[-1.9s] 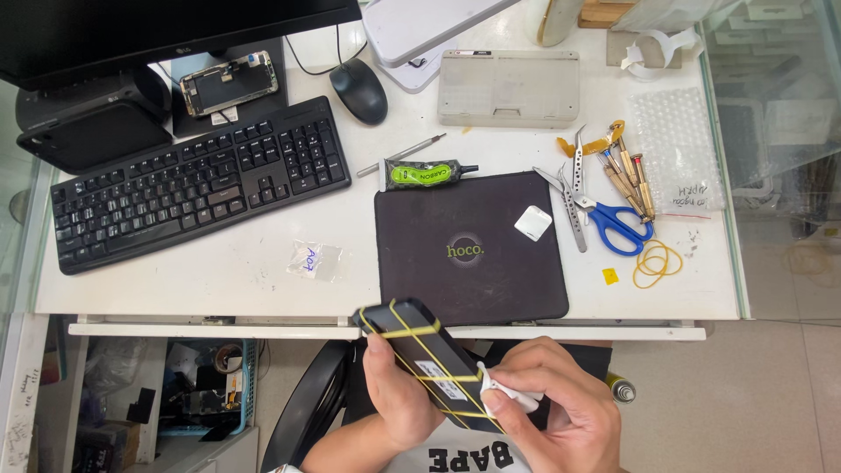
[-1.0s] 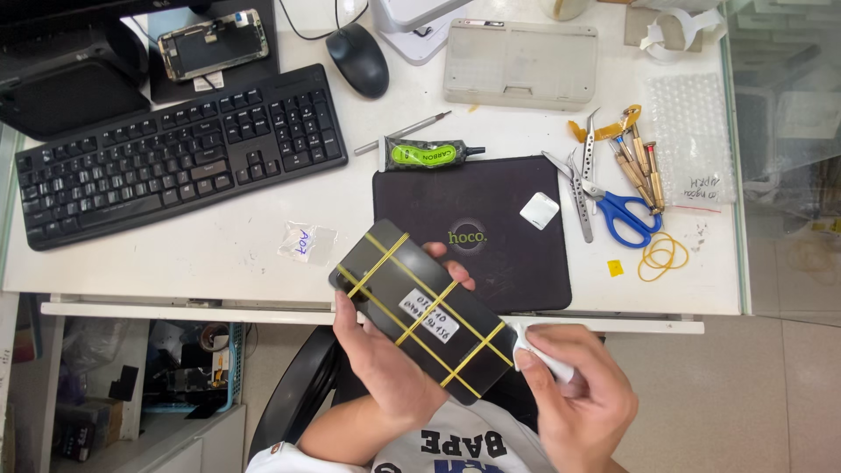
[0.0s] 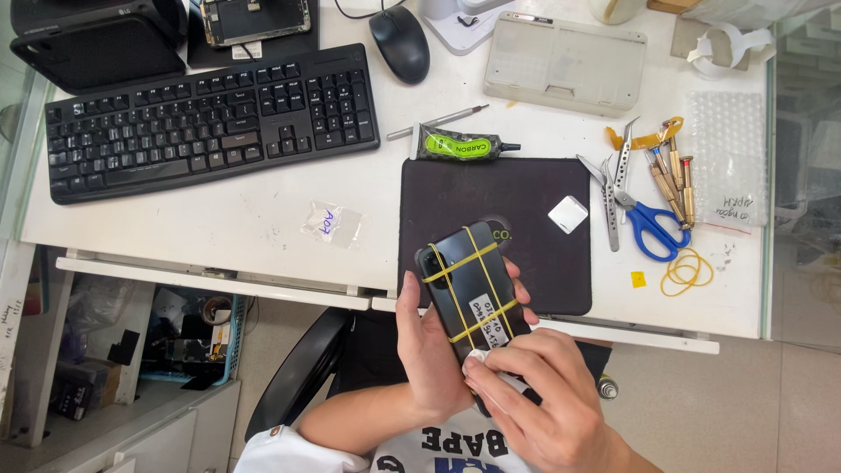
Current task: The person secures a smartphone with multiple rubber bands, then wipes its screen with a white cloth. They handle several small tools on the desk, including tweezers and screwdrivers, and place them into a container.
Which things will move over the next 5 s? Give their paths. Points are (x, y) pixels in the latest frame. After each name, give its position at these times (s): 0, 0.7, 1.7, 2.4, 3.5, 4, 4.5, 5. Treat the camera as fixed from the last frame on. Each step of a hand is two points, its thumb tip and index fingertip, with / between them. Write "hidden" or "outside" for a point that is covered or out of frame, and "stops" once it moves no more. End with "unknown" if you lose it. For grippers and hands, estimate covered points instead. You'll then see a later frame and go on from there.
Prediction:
black smartphone with yellow rubber bands: (474, 305) (495, 321) (526, 347) (480, 386) (300, 222) (295, 205) stops
small white cloth: (481, 360) (490, 345) (445, 347) (510, 329) (698, 261) (685, 236) hidden hidden
left hand: (399, 270)/(507, 272) (415, 287)/(520, 298) (485, 370)/(541, 321) (393, 338)/(516, 349) (350, 255)/(331, 192) (351, 245)/(336, 176) (364, 246)/(346, 176) (575, 257)/(571, 225)
right hand: (483, 388)/(476, 364) (480, 365)/(472, 344) (459, 385)/(466, 350) (536, 369)/(533, 329) (667, 257)/(686, 269) (719, 241)/(724, 225) (613, 226)/(627, 215) (644, 226)/(649, 212)

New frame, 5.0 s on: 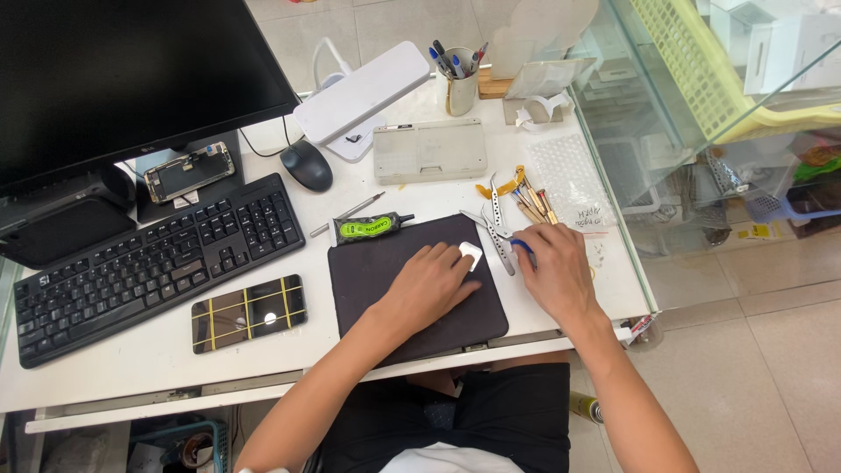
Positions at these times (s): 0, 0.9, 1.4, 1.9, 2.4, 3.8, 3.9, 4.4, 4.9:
curved metal tweezers: (495, 204) (497, 178) (475, 244) (459, 248) (435, 249) (450, 252) stops
straight metal tweezers: (499, 247) (499, 247) (491, 226) (470, 254) (441, 259) (456, 261) stops
left hand: (478, 288)/(466, 265) (499, 231)/(474, 243) (474, 221)/(467, 227) (452, 233)/(449, 236) (434, 226)/(449, 226) (453, 235)/(465, 236) stops
right hand: (518, 249)/(516, 239) (495, 177)/(503, 177) (502, 207)/(496, 205) (466, 237)/(467, 232) (533, 212)/(542, 203) (529, 201)/(540, 196) (532, 198)/(543, 187) (527, 194)/(537, 190) (532, 174)/(530, 176)

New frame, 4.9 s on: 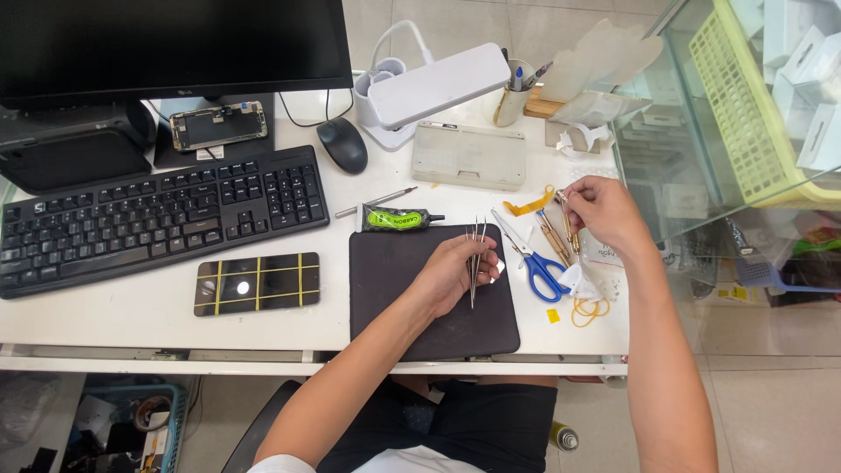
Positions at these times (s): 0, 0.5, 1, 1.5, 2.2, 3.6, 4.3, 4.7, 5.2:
curved metal tweezers: (472, 263) (469, 255) (470, 256) (477, 260) (496, 262) (469, 258) (463, 253) (458, 269) (462, 282)
straight metal tweezers: (476, 268) (474, 262) (471, 267) (479, 267) (501, 269) (475, 264) (477, 266) (467, 267) (469, 279)
gold screwdriver with red cap: hidden hidden hidden hidden (519, 260) (482, 252) (479, 256) (469, 257) (474, 272)
gold screwdriver with orange cap: (555, 244) (555, 244) (555, 244) (555, 244) hidden (477, 263) (483, 265) (474, 262) (479, 275)
gold screwdriver with blue cap: (555, 234) (555, 234) (555, 234) (555, 234) hidden (551, 221) (498, 252) (485, 251) (484, 274)
gold screwdriver with wide cap: (569, 226) hidden hidden hidden hidden (565, 228) (511, 268) (515, 266) (497, 283)
strip of amber tape: (528, 205) (528, 205) (528, 205) (528, 205) (528, 205) (528, 205) (488, 213) (468, 219) (469, 231)
left hand: (482, 241)/(493, 246) (478, 237)/(488, 240) (475, 241)/(486, 243) (485, 245)/(495, 241) (495, 230)/(517, 237) (478, 231)/(486, 234) (483, 229)/(498, 232) (461, 231)/(478, 236) (471, 247)/(491, 252)
right hand: (565, 197)/(562, 198) (476, 143)/(479, 126) (466, 135)/(471, 129) (555, 220)/(573, 213) (509, 235)/(520, 245) (548, 222)/(557, 229) (494, 246)/(500, 260) (517, 234)/(505, 257) (473, 251)/(494, 266)

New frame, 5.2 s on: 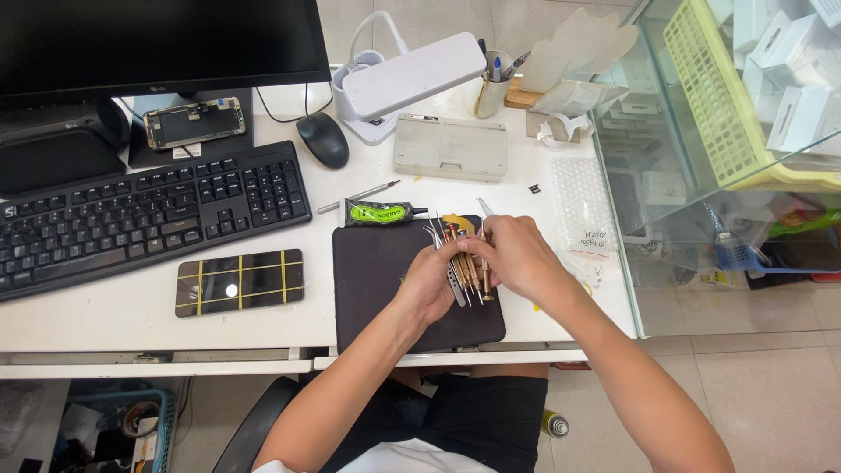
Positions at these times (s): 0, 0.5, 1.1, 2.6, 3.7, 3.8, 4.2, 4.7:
curved metal tweezers: (451, 273) (439, 279) (415, 292) (395, 313) (421, 300) (459, 314) (602, 398) hidden
straight metal tweezers: (459, 271) (445, 273) (423, 286) (402, 305) (428, 292) (465, 306) hidden hidden
gold screwdriver with red cap: (463, 263) (450, 267) (430, 276) (411, 298) (431, 275) (471, 292) hidden hidden
gold screwdriver with orange cap: (468, 267) (455, 271) (435, 285) (409, 317) (429, 292) (464, 307) hidden hidden
gold screwdriver with blue cap: (473, 265) (462, 269) (440, 281) (419, 308) (442, 284) (481, 301) hidden hidden
gold screwdriver with wide cap: (486, 273) (467, 282) (445, 295) (426, 322) (453, 295) (492, 316) hidden hidden
strip of amber tape: (457, 222) (457, 228) (492, 185) (568, 139) (568, 139) (568, 139) (568, 139) hidden
slim silver craft knife: (359, 197) (359, 197) (359, 197) (359, 197) (457, 262) (494, 282) (635, 394) (625, 424)
left hand: (460, 238)/(479, 243) (455, 245)/(473, 248) (437, 259)/(453, 263) (423, 283)/(434, 282) (435, 264)/(448, 256) (481, 281)/(499, 278) (629, 391)/(639, 391) (647, 403)/(648, 401)
right hand: (461, 242)/(482, 256) (473, 226)/(462, 209) (497, 201)/(492, 184) (586, 193)/(556, 171) (476, 292)/(476, 281) (503, 309)/(502, 297) (627, 417)/(636, 401) (627, 415)/(623, 406)

